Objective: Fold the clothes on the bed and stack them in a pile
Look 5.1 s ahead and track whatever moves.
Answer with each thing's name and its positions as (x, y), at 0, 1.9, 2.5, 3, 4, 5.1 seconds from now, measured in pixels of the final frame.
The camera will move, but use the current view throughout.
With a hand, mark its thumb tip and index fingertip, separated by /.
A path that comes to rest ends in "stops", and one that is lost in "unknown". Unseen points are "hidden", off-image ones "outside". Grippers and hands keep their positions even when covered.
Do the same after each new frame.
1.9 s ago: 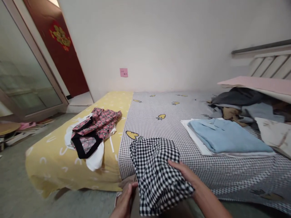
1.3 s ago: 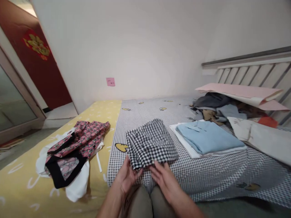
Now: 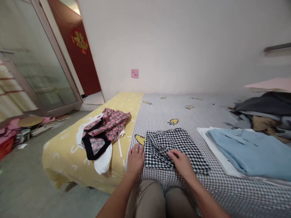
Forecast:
black-and-white checkered trousers: (175, 150) (197, 151) (173, 147) (168, 147) (169, 152) (168, 147)
left hand: (144, 151)/(145, 145) (148, 139)/(149, 133) (167, 137)/(170, 137) (161, 143)/(154, 131) (167, 145)/(167, 137) (166, 145)/(164, 138)

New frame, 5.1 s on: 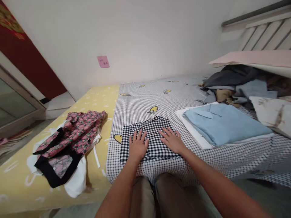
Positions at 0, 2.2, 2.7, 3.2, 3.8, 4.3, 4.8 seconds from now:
left hand: (148, 139)/(145, 132) (128, 154)/(129, 141) (145, 143)/(143, 139) (130, 141)/(125, 135) (146, 137)/(142, 130) (111, 151)/(114, 149) (129, 151)/(125, 156)
right hand: (160, 138)/(159, 131) (163, 197)/(154, 196) (163, 196)/(155, 196) (166, 162)/(158, 160) (153, 135)/(156, 128) (178, 138)/(175, 136) (152, 178)/(150, 171)

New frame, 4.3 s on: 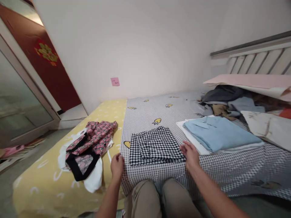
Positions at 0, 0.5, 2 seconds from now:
black-and-white checkered trousers: (156, 146) (157, 145) (177, 112)
left hand: (124, 153)/(125, 153) (138, 154)/(135, 157) unknown
right hand: (180, 144)/(178, 142) (159, 175)/(157, 171) (189, 107)/(193, 99)

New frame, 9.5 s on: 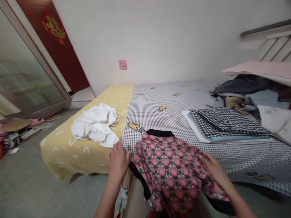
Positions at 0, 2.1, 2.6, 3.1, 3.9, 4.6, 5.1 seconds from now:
pink floral shirt with black trim: (172, 170) (159, 141) (154, 133) (154, 133) (155, 136) (155, 139) (155, 142)
left hand: (128, 150)/(123, 140) (84, 89)/(81, 82) (124, 122)/(121, 123) (135, 145)/(135, 147) (140, 159)/(139, 146) (120, 161)/(121, 156) (118, 162)/(120, 159)

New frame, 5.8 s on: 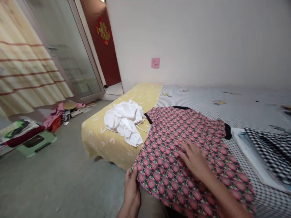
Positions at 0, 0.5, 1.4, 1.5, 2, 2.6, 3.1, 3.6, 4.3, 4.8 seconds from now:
pink floral shirt with black trim: (186, 151) (186, 145) (184, 135) (184, 135) (191, 139) (192, 153) (190, 155) (195, 157) (197, 158) (200, 158)
left hand: (137, 166)/(136, 166) (128, 154)/(125, 154) (151, 111)/(150, 116) (151, 111)/(151, 114) (171, 131)/(175, 123) (169, 183)/(172, 174) (143, 168)/(139, 166) (164, 186)/(169, 191) (154, 184)/(159, 173) (154, 182)/(149, 162)
right hand: (179, 148)/(177, 142) (160, 147)/(158, 138) (160, 147)/(158, 137) (160, 147)/(158, 137) (161, 147)/(158, 137) (160, 147)/(159, 138) (161, 146)/(160, 138) (164, 145)/(163, 136) (169, 167)/(166, 168) (166, 168)/(164, 165)

